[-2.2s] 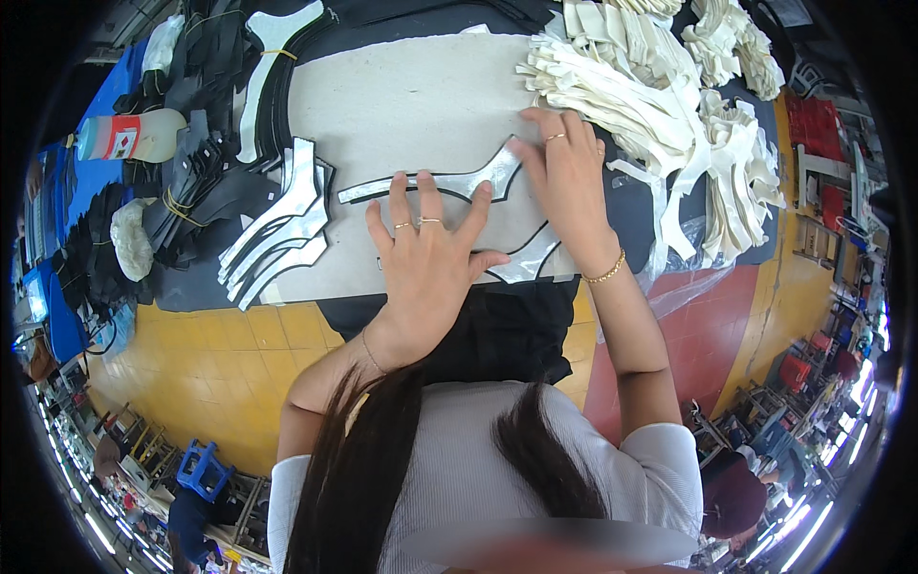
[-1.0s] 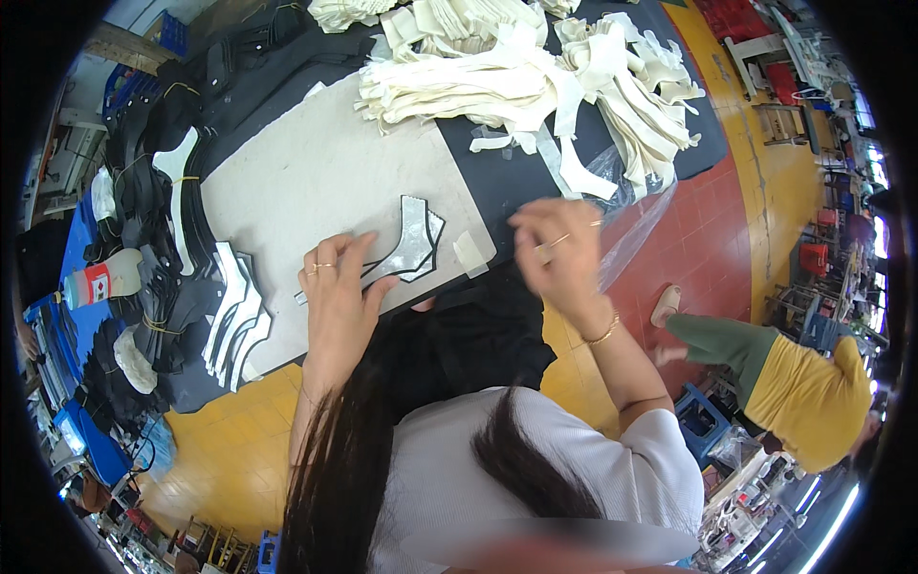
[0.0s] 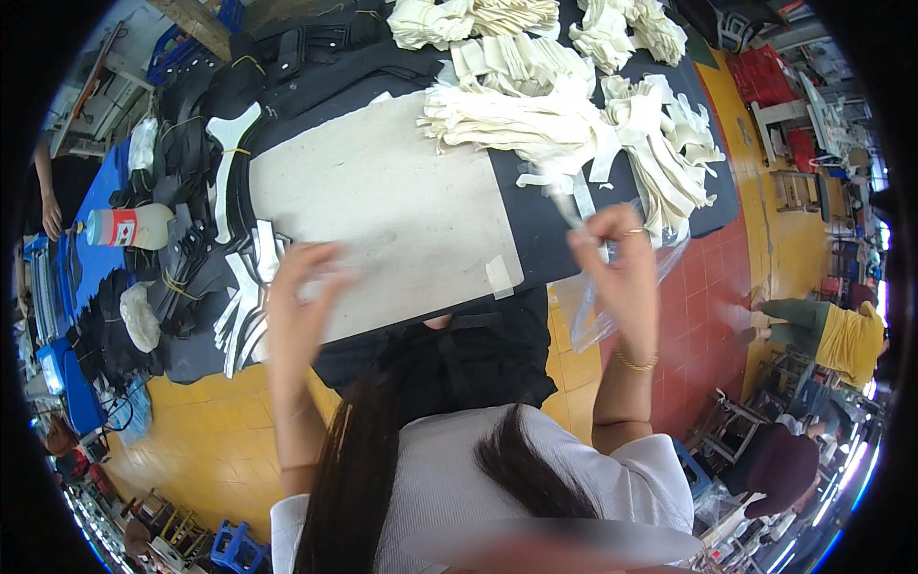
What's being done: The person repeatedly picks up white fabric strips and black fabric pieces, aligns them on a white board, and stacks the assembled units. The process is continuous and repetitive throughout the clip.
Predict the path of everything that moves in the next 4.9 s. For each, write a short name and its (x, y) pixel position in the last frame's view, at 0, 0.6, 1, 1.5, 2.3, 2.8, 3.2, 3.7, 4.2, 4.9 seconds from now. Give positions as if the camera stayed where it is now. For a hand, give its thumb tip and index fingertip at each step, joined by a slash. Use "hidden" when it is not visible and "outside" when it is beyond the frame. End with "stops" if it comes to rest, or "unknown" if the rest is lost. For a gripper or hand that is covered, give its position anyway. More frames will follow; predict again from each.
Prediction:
white Y-shaped fabric strip: (579, 227) (503, 234) (495, 219) (614, 186) (648, 203) (632, 297) (550, 277) (472, 281) (405, 273) (407, 275)
white Y-shaped fabric strip: hidden hidden hidden (537, 184) (493, 200) stops
black curved fabric piece: hidden hidden hidden hidden hidden (388, 71) (415, 97) (420, 264) (375, 269) (371, 269)
left hand: (347, 276)/(337, 254) (449, 200)/(445, 174) (462, 203)/(455, 165) (447, 185)/(447, 161) (369, 89)/(355, 67) (370, 91)/(355, 77) (385, 144)/(371, 115) (405, 323)/(380, 285) (413, 331)/(372, 287) (416, 333)/(372, 286)
right hand: (572, 238)/(588, 237) (494, 248)/(490, 216) (486, 216)/(484, 200) (685, 175)/(674, 163) (735, 226)/(735, 209) (646, 224)/(637, 222) (538, 229)/(532, 232) (442, 261)/(450, 266) (366, 273)/(383, 280) (368, 270)/(385, 278)

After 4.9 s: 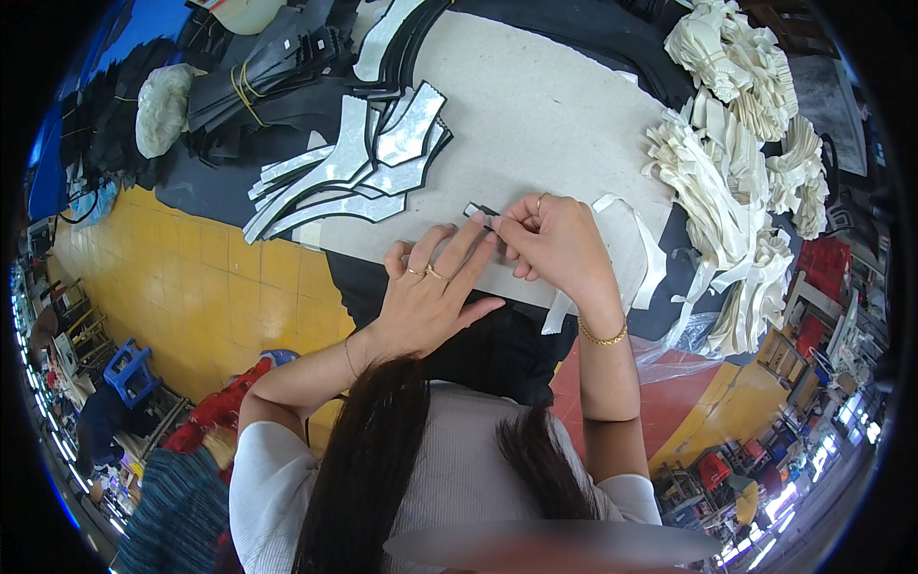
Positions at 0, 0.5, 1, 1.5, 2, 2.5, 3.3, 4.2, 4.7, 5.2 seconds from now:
white Y-shaped fabric strip: (531, 250) (529, 246) (547, 249) (546, 248) (559, 252) (558, 250) (557, 249) (543, 293) (395, 151) (377, 143)
black curved fabric piece: (492, 215) (506, 224) (533, 243) (531, 241) (544, 243) (540, 241) (540, 241) (519, 278) (359, 142) hidden
left hand: (491, 302)/(489, 236) (493, 297)/(481, 232) (493, 302)/(485, 223) (496, 305)/(510, 242) (509, 310)/(524, 246) (508, 305)/(543, 256) (530, 308)/(589, 277) (525, 316)/(559, 303) (406, 173)/(432, 136) (560, 39)/(564, 16)
right hand: (498, 219)/(504, 237) (509, 232)/(519, 243) (549, 250)/(559, 256) (544, 248)/(558, 250) (580, 269)/(597, 251) (583, 263)/(599, 248) (612, 278)/(637, 267) (630, 230)/(647, 212) (657, 229)/(668, 213) (740, 195)/(747, 195)

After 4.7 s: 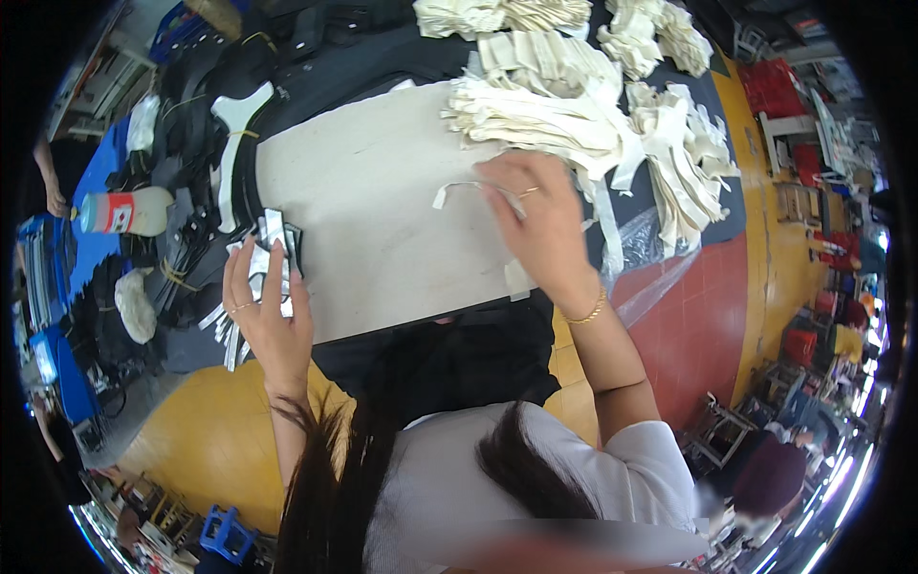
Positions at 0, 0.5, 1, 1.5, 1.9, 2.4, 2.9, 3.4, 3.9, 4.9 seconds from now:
white Y-shaped fabric strip: hidden (603, 98) (679, 154) (707, 239) (661, 275) (482, 310) (475, 313) (467, 308) (446, 302) (417, 278)
black curved fabric piece: hidden hidden (399, 66) (410, 57) (451, 237) (450, 266) (450, 266) (450, 266) (450, 266) (405, 261)
left hand: (292, 274)/(286, 241) (340, 103)/(333, 83) (384, 69)/(372, 58) (378, 59)/(372, 53) (416, 238)/(417, 214) (434, 267)/(451, 262) (429, 276)/(437, 278) (410, 277)/(421, 277) (372, 304)/(368, 295) (398, 316)/(380, 282)
right hand: (505, 184)/(497, 164) (585, 89)/(593, 84) (729, 136)/(731, 120) (772, 211)/(770, 190) (712, 205)/(699, 193) (463, 285)/(470, 297) (453, 292)/(465, 306) (446, 293)/(450, 296) (410, 283)/(418, 289) (372, 266)/(385, 271)

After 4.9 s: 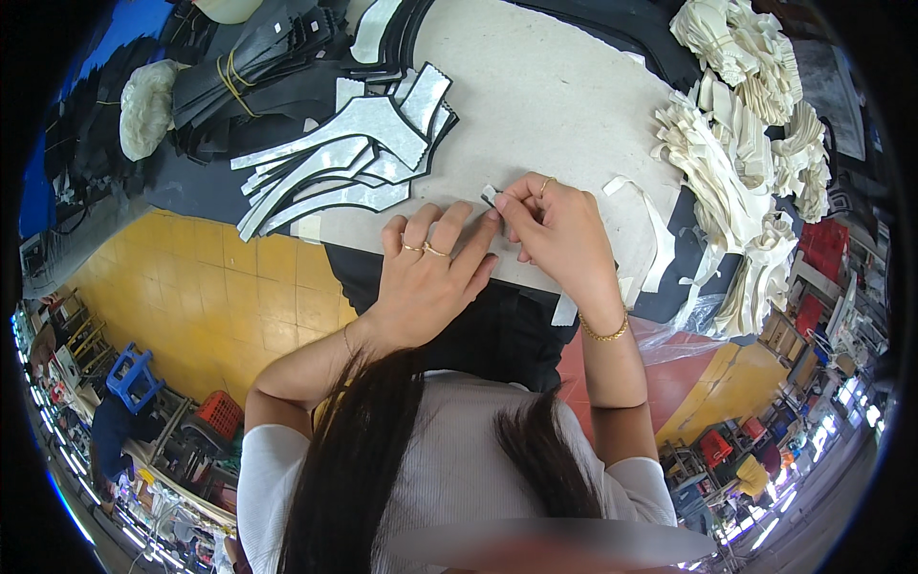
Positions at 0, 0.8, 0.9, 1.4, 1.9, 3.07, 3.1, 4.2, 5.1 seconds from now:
white Y-shaped fabric strip: (539, 241) (540, 243) (540, 243) (540, 244) (539, 244) (556, 250) (557, 251) (568, 249) (568, 247)
black curved fabric piece: (502, 202) (500, 202) (499, 202) (500, 201) (499, 201) (544, 242) (544, 242) (558, 240) (558, 239)
left hand: (482, 261)/(491, 219) (479, 261)/(491, 218) (478, 262)/(491, 219) (477, 263)/(490, 219) (475, 261)/(487, 218) (468, 265)/(497, 222) (470, 267)/(501, 226) (514, 298)/(541, 244) (538, 308)/(577, 259)
right hand: (498, 201)/(503, 212) (501, 202)/(506, 209) (501, 202)/(505, 209) (502, 203)/(509, 210) (502, 206)/(509, 214) (556, 249)/(567, 255) (555, 249)/(567, 256) (591, 262)/(609, 243) (595, 288)/(621, 264)

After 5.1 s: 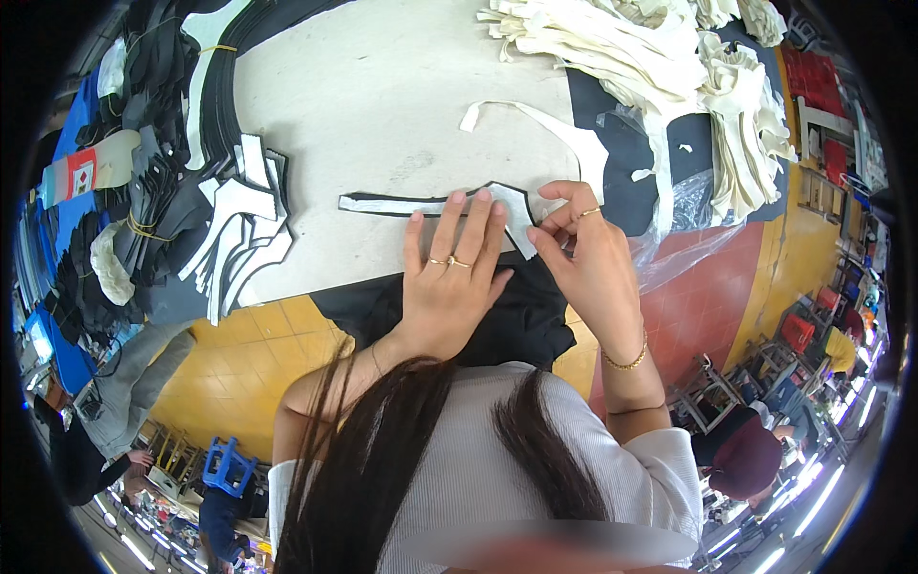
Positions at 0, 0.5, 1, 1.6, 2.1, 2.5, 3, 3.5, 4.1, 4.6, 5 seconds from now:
white Y-shaped fabric strip: (572, 135) (572, 135) (564, 131) (529, 129) (585, 202) (634, 214) (654, 244) (475, 225) (445, 212) (449, 206) (459, 194)
white Y-shaped fabric strip: (468, 205) (453, 202) (452, 232) (232, 217) (233, 213) stops
black curved fabric piece: (468, 199) (453, 196) (452, 227) (236, 219) (236, 215) stops
black curved fabric piece: hidden hidden hidden hidden outside outside (542, 111) (421, 192) (401, 188) (398, 189) (452, 188)
left hand: (496, 273)/(498, 210) (487, 258)/(526, 226) (472, 265)/(511, 244) (277, 199)/(256, 159) outside outside (470, 110)/(482, 80) (407, 259)/(388, 220) (422, 254)/(399, 216) (418, 256)/(394, 212) (417, 257)/(385, 205)
right hand: (531, 231)/(547, 192) (527, 209)/(554, 177) (544, 155)/(556, 131) (492, 109)/(489, 100) (557, 170)/(549, 164) (666, 170)/(647, 163) (683, 202)/(676, 189) (406, 201)/(424, 209) (381, 195)/(398, 203) (377, 198)/(399, 205) (448, 191)/(474, 192)

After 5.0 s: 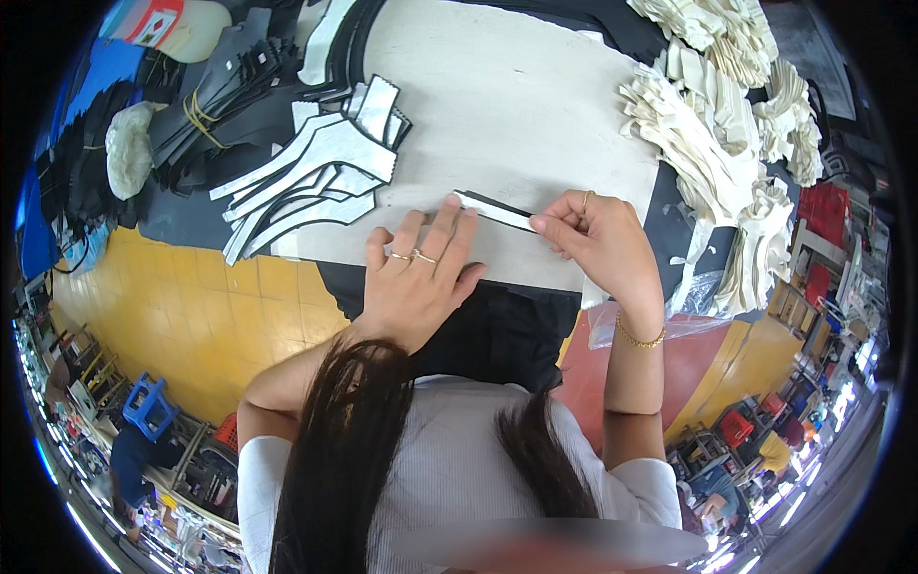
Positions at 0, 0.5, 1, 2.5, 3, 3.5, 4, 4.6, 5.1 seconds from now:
white Y-shaped fabric strip: (538, 225) (529, 226) (560, 231) (556, 223) (551, 218) (552, 219) (565, 232) (561, 233) (646, 262)
black curved fabric piece: (528, 217) (523, 219) (557, 221) (554, 218) (549, 214) (550, 214) (563, 227) (560, 228) (559, 237)
left hand: (468, 266)/(468, 209) (471, 267)/(485, 215) (509, 275)/(521, 224) (551, 288)/(585, 252) (539, 292)/(590, 268) (538, 278)/(592, 264) (551, 259)/(567, 222) (542, 241)/(552, 219) (540, 249)/(551, 225)
right hand: (532, 220)/(548, 228) (531, 220)/(540, 225) (576, 240)/(591, 220) (600, 259)/(620, 238) (588, 212)/(628, 196) (607, 227)/(630, 206) (587, 244)/(594, 215) (584, 233)/(600, 230) (653, 269)/(662, 254)

